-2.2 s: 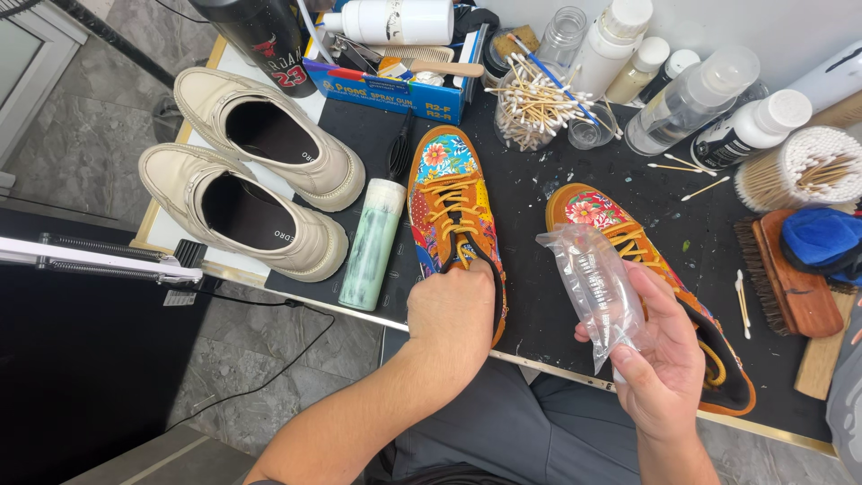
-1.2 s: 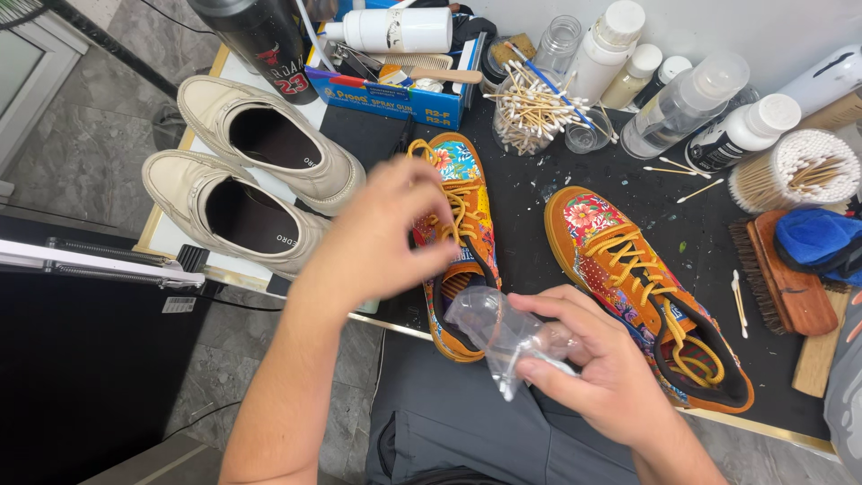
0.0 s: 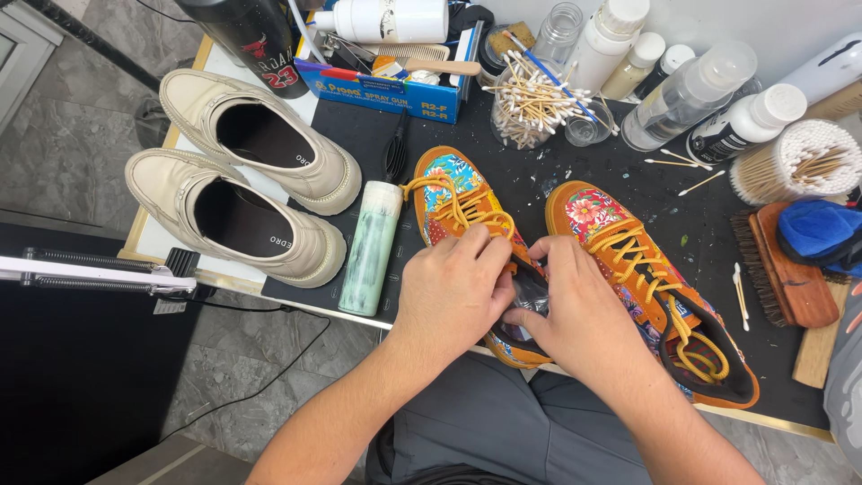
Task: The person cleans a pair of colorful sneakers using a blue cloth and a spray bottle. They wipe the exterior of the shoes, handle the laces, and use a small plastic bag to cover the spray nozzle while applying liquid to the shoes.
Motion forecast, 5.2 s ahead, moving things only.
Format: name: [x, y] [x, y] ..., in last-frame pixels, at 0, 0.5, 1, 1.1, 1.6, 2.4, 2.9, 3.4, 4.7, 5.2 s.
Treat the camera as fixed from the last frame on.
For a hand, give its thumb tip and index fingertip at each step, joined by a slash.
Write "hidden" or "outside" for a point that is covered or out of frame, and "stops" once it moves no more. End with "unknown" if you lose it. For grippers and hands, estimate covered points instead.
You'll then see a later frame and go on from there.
orange sneaker with blue floral toe: [482, 248] [483, 249] [485, 252] [485, 252] [488, 252] [490, 266] [479, 264] [476, 264] [498, 255] [502, 258]
left hand: [505, 279]/[499, 260] [520, 272]/[506, 259] [526, 266]/[508, 271] [525, 269]/[507, 270] [508, 285]/[501, 275] [416, 254]/[441, 176] [419, 257]/[423, 169] [419, 255]/[422, 171] [495, 291]/[500, 276] [484, 271]/[491, 260]
right hand: [512, 320]/[538, 256] [535, 329]/[536, 282] [535, 298]/[535, 285] [533, 297]/[536, 285] [516, 277]/[523, 234] [540, 302]/[537, 253] [521, 294]/[522, 232] [514, 279]/[512, 211] [515, 331]/[522, 248] [580, 304]/[590, 282]

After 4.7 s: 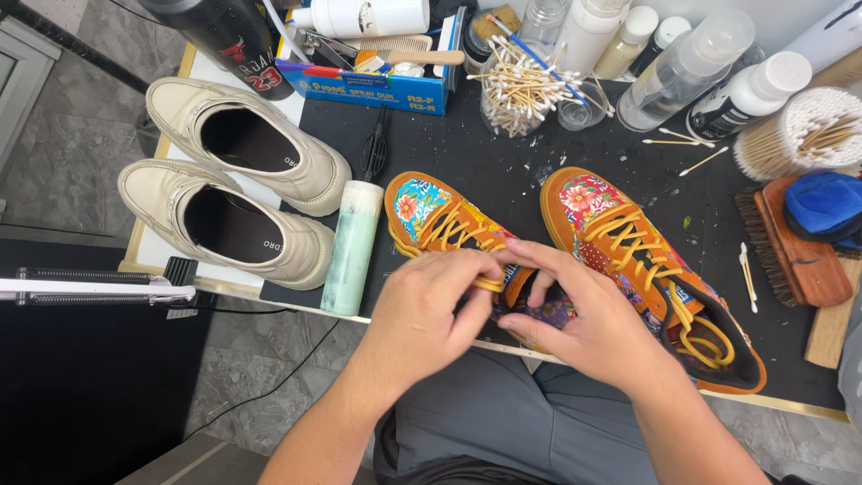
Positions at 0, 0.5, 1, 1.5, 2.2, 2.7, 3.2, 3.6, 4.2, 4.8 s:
orange sneaker with blue floral toe: [485, 253] [488, 257] [480, 255] [485, 256] [481, 263] [501, 280] [523, 280] [532, 289] [520, 281] [569, 296]
orange sneaker with red floral toe: [646, 275] [646, 275] [646, 275] [646, 275] [646, 275] [646, 275] [634, 262] [603, 260] [609, 266] [643, 261]
left hand: [484, 291]/[488, 275] [467, 274]/[475, 261] [519, 325]/[539, 294] [521, 330]/[539, 295] [395, 247]/[381, 229] [448, 265]/[431, 228] [492, 280]/[467, 228] [507, 283]/[486, 226] [495, 268]/[466, 213] [480, 260]/[469, 213]
right hand: [508, 330]/[510, 244] [575, 297]/[583, 275] [602, 323]/[606, 298] [553, 329]/[553, 312] [522, 351]/[529, 320] [571, 389]/[592, 347] [641, 348]/[654, 325] [627, 353]/[621, 326] [550, 356]/[610, 351] [629, 361]/[674, 365]

